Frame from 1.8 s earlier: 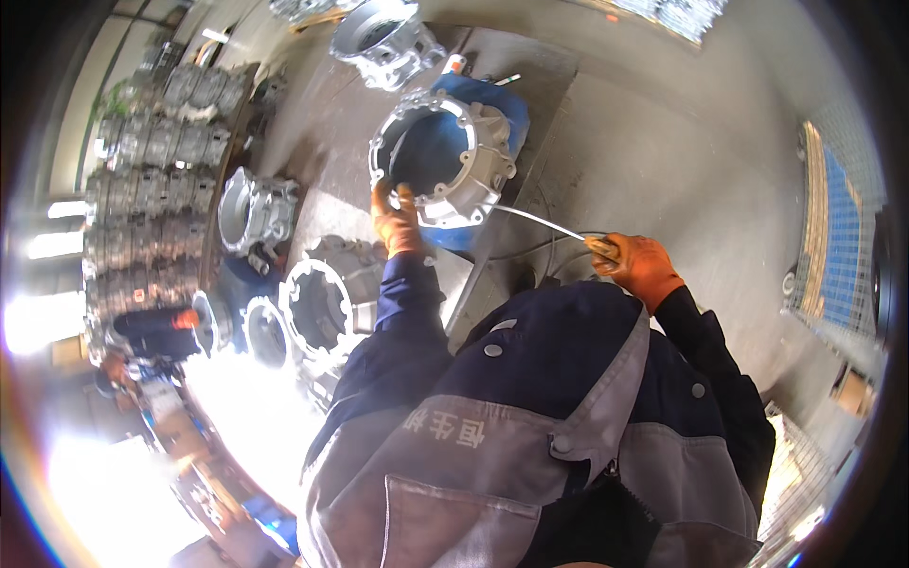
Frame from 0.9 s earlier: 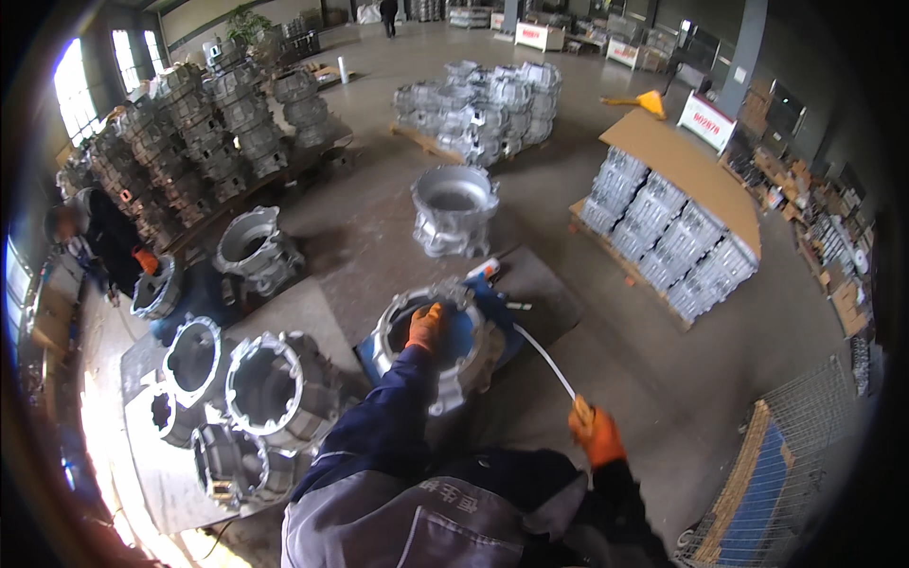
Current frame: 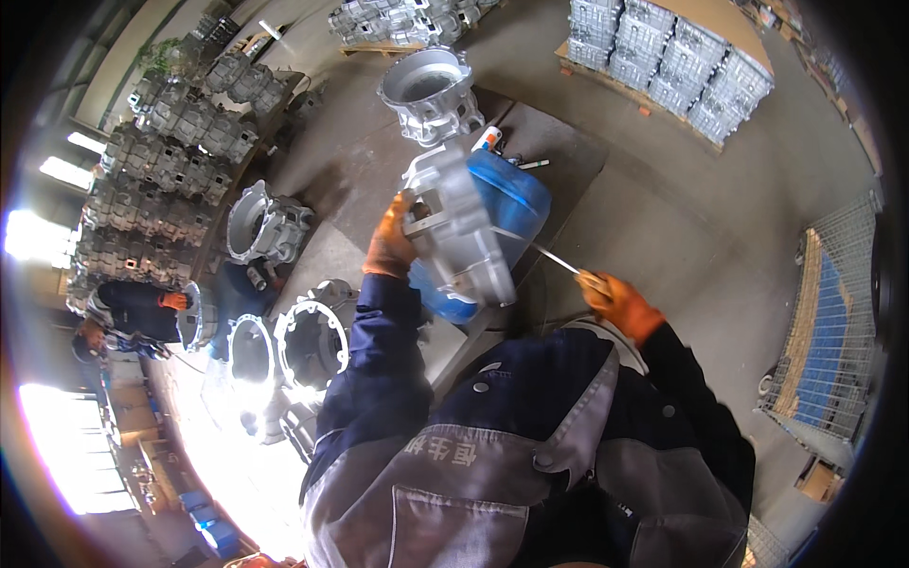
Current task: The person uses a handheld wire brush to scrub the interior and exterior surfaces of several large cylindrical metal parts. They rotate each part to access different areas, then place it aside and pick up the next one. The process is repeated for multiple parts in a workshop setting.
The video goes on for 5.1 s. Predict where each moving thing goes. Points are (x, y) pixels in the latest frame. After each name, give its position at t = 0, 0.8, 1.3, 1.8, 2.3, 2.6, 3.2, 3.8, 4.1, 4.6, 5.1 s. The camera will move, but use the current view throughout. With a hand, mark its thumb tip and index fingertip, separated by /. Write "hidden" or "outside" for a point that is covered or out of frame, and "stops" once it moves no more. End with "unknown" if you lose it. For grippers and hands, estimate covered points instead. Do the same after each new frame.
yellow-handled air gun with long metal nozzle: (584, 277) (549, 244) (524, 259) (553, 258) (573, 307) (570, 287) (555, 299) (582, 267) (569, 256) (570, 253) (562, 253)
cylindrical cast aluminum housing: (454, 224) (436, 229) (442, 229) (461, 218) (464, 208) (457, 209) (460, 207) stops
left hand: (400, 200)/(416, 190) (410, 178)/(388, 150) (400, 161)/(393, 147) (436, 130)/(421, 121) (437, 119)/(420, 113) (427, 112)/(409, 109) (432, 113)/(415, 109) (441, 117)/(430, 110) (443, 111)/(428, 98) (446, 114)/(426, 106) (447, 114)/(428, 106)
right hand: (587, 292)/(587, 285) (546, 257)/(551, 258) (525, 272)/(533, 273) (562, 280)/(560, 283) (581, 334)/(576, 327) (566, 322)/(562, 313) (563, 330)/(564, 316) (571, 311)/(566, 300) (560, 297)/(555, 281) (557, 283)/(552, 270) (558, 274)/(553, 264)

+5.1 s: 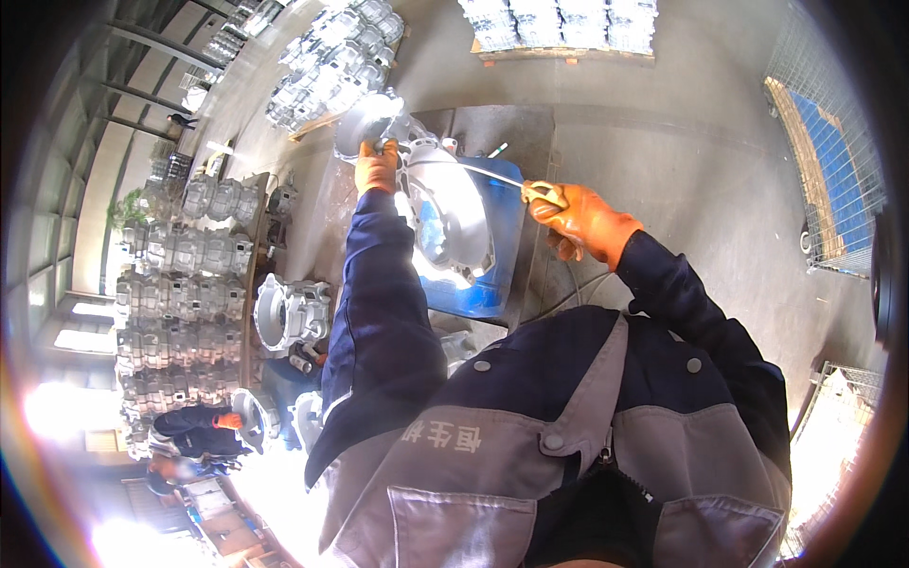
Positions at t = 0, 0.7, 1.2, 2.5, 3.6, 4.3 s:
yellow-handled air gun with long metal nozzle: (527, 189) (535, 171) (520, 168) (524, 163) (548, 184) (561, 230)
left hand: (393, 138)/(376, 140) (402, 142)/(387, 140) stops
right hand: (530, 205)/(528, 204) (540, 192)/(536, 184) (522, 183)/(517, 183) (523, 175)/(521, 182) (545, 193)/(543, 197) (558, 236)/(555, 239)

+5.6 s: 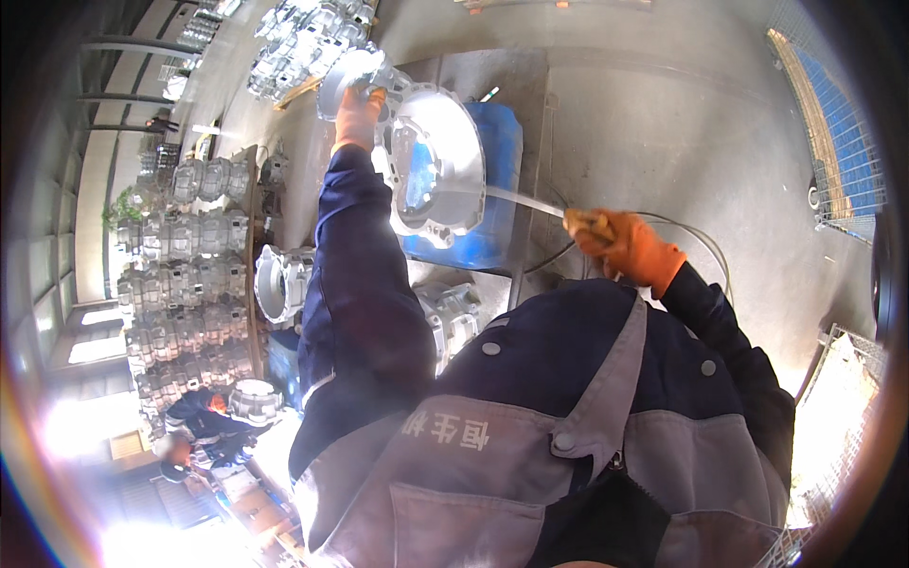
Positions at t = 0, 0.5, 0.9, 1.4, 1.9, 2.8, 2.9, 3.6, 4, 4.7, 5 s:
yellow-handled air gun with long metal nozzle: (570, 216) (541, 208) (550, 152) (540, 144) (530, 149) (530, 106) (536, 101) (523, 109) (525, 109) (542, 136) (539, 134)
right hand: (580, 240)/(575, 233) (554, 237)/(556, 231) (550, 185)/(552, 176) (548, 171)/(547, 169) (539, 171)/(539, 175) (537, 127)/(530, 129) (540, 127)/(532, 130) (527, 128)/(529, 137) (530, 128)/(528, 131) (540, 147)/(542, 153) (539, 147)/(538, 152)

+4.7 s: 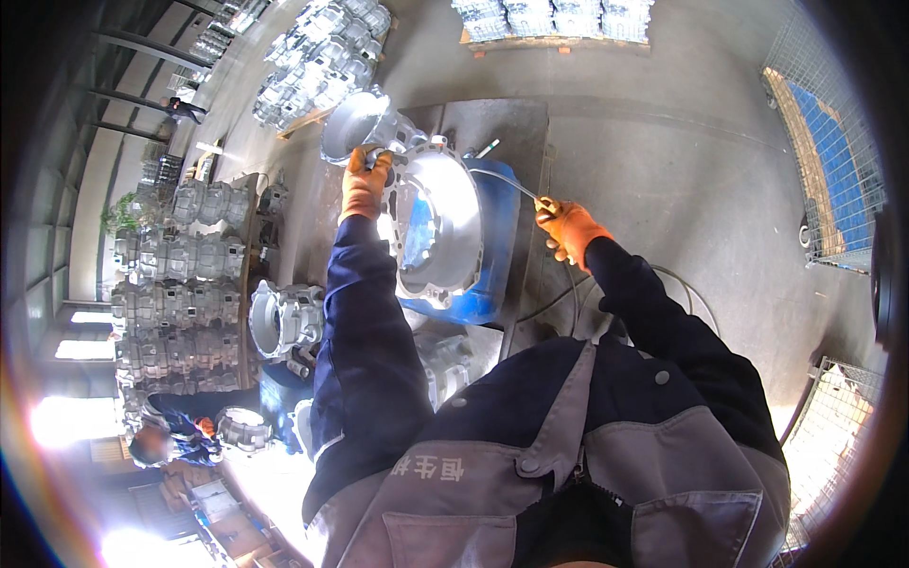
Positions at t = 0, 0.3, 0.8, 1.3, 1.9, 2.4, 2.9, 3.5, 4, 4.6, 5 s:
yellow-handled air gun with long metal nozzle: (540, 202) (537, 199) (560, 256) (555, 254) (592, 260) (648, 206) (653, 200) (635, 191) (487, 84) (461, 268) (428, 336)
cylindrical cast aluminum housing: (433, 223) (431, 222) (433, 222) (431, 220) (430, 237) (433, 266) (397, 171) (342, 118) (344, 122) stops
left hand: (388, 154)/(382, 151) (386, 155)/(379, 152) (388, 152)/(379, 146) (358, 158)/(347, 153) (372, 238)/(376, 230) (392, 269)/(399, 258) (363, 154)/(365, 156) (344, 120)/(344, 112) (356, 129)/(335, 122) (468, 347)/(460, 345) (432, 422)/(423, 424)
right hand: (537, 213)/(538, 218) (535, 213)/(535, 217) (560, 266)/(564, 267) (558, 262)/(558, 261) (605, 268)/(601, 267) (655, 218)/(649, 217) (683, 232)/(678, 230) (659, 212)/(652, 201) (491, 86)/(499, 96) (463, 253)/(473, 258) (435, 340)/(454, 325)

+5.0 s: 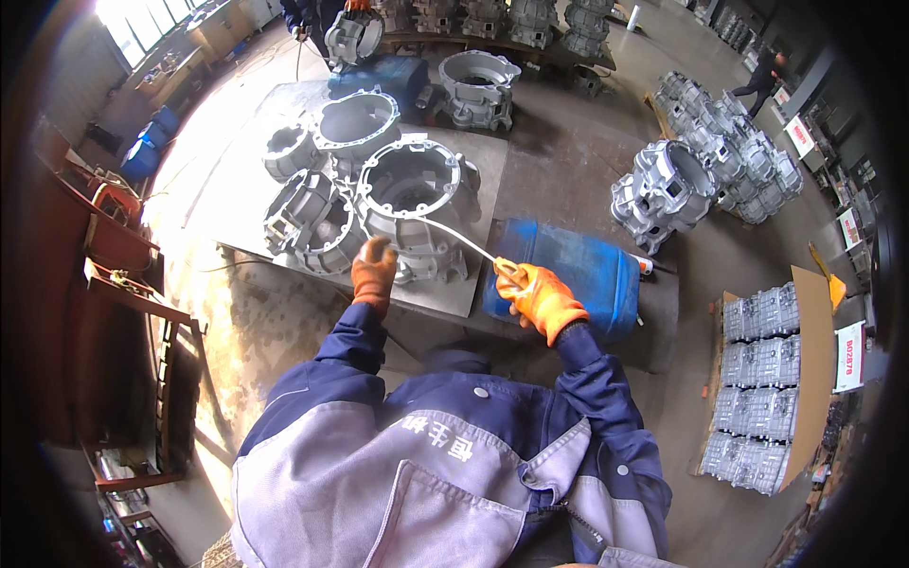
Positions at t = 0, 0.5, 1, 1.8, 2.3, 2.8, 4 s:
yellow-handled air gun with long metal nozzle: (500, 264) (532, 235) (586, 375) (561, 477) (599, 333) (614, 357) (582, 298)
cylindrical cast aluminum housing: (416, 192) (417, 202) (422, 197) (595, 244) (575, 275) stops
left hand: (388, 249)/(385, 239) (415, 141)/(425, 158) (424, 142)/(428, 150) (599, 257)/(602, 247) (526, 298)/(546, 293) (501, 275)/(518, 254) (466, 271)/(478, 250)
right hand: (498, 273)/(508, 290) (529, 252)/(534, 261) (573, 378)/(577, 375) (553, 471)/(550, 470) (587, 347)/(598, 359) (601, 368)/(607, 384) (573, 311)/(584, 325)

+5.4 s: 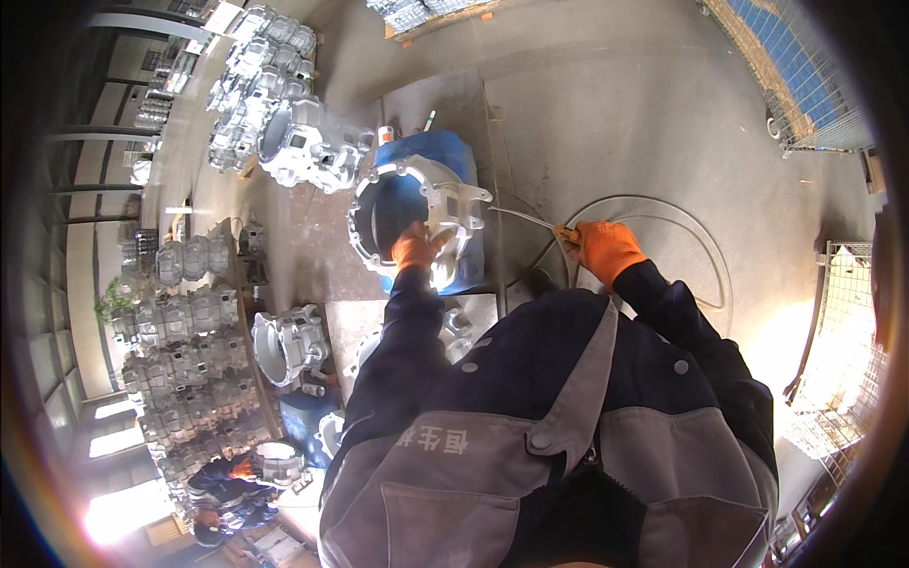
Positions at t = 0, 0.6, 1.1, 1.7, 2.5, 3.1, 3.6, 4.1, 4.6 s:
yellow-handled air gun with long metal nozzle: (558, 230) (562, 232) (545, 211) (545, 210) (568, 219) (590, 235) (572, 243) (571, 240) (563, 255)
left hand: (447, 231)/(421, 224) (449, 217)/(432, 224) (447, 220)/(429, 224) (446, 220)/(427, 223) (444, 215)/(427, 223) (441, 209)/(432, 209) (439, 234)/(424, 229) (421, 193)/(417, 194) (442, 234)/(433, 234)
right hand: (563, 242)/(581, 239) (569, 254)/(578, 246) (547, 230)/(555, 235) (546, 229)/(553, 230) (564, 242)/(569, 239) (586, 264)/(584, 255) (575, 268)/(578, 265) (579, 264)/(577, 253) (562, 271)/(561, 267)

